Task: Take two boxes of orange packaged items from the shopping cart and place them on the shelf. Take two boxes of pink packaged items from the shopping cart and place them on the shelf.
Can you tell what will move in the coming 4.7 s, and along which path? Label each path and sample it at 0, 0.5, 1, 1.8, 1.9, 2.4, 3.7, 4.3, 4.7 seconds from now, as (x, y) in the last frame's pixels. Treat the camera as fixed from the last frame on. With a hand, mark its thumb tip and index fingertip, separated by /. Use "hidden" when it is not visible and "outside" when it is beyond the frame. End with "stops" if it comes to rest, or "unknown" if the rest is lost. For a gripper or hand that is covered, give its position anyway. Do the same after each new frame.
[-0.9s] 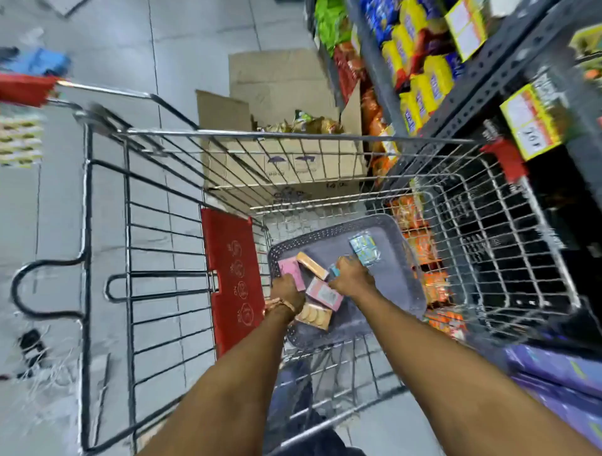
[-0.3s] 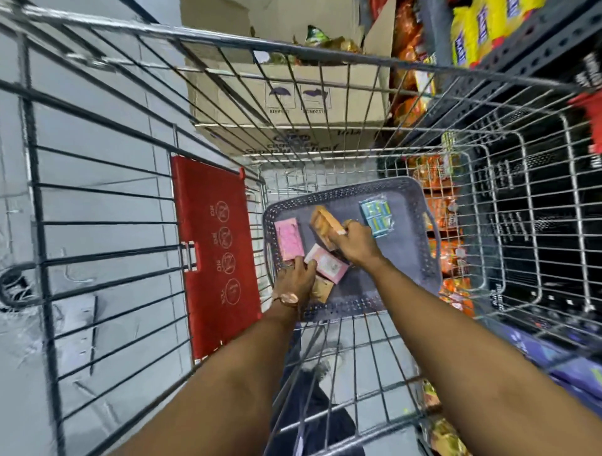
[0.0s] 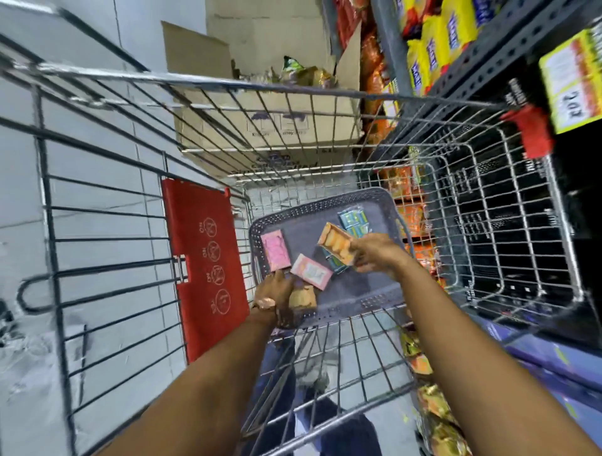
orange box of packaged items: (337, 244) (564, 295) outside outside outside outside outside outside hidden
orange box of packaged items: (302, 299) (478, 270) hidden outside outside outside hidden hidden hidden
pink box of packaged items: (276, 250) (276, 250) (276, 250) (276, 250) (276, 250) (276, 250) (399, 216) hidden outside
pink box of packaged items: (311, 271) (311, 271) (311, 271) (311, 271) (311, 271) (311, 271) (433, 224) outside outside
left hand: (295, 309)/(290, 283) (454, 293)/(422, 252) outside outside outside (494, 291)/(456, 276) (418, 239)/(396, 227) unknown
right hand: (350, 247)/(351, 252) outside outside outside outside outside (447, 254)/(446, 236) unknown

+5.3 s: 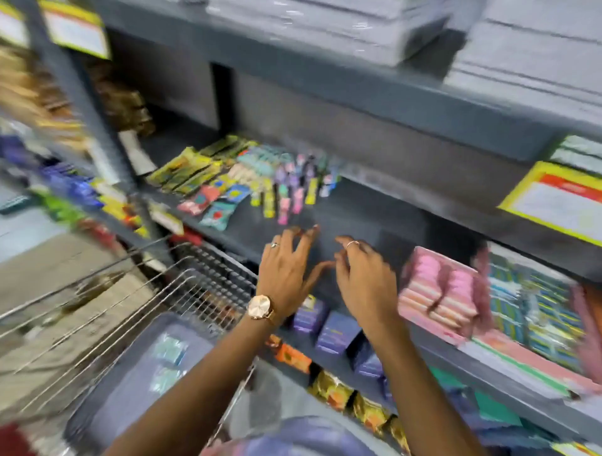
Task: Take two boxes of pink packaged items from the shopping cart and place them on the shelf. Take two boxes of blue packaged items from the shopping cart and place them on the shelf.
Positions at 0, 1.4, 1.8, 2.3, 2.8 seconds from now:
blue and yellow striped packet: (170, 349) (175, 361) (189, 303) (384, 278) (567, 344)
blue and yellow striped packet: (167, 380) (147, 388) (124, 308) (328, 252) (530, 317)
left hand: (329, 263)/(313, 231) (163, 387)/(141, 395) (141, 323)/(136, 322) (334, 281)/(322, 249) (533, 329)/(514, 296)
right hand: (338, 255)/(337, 239) (161, 367)/(172, 352) (190, 302)/(185, 294) (398, 288)/(421, 271) (572, 341)/(587, 344)

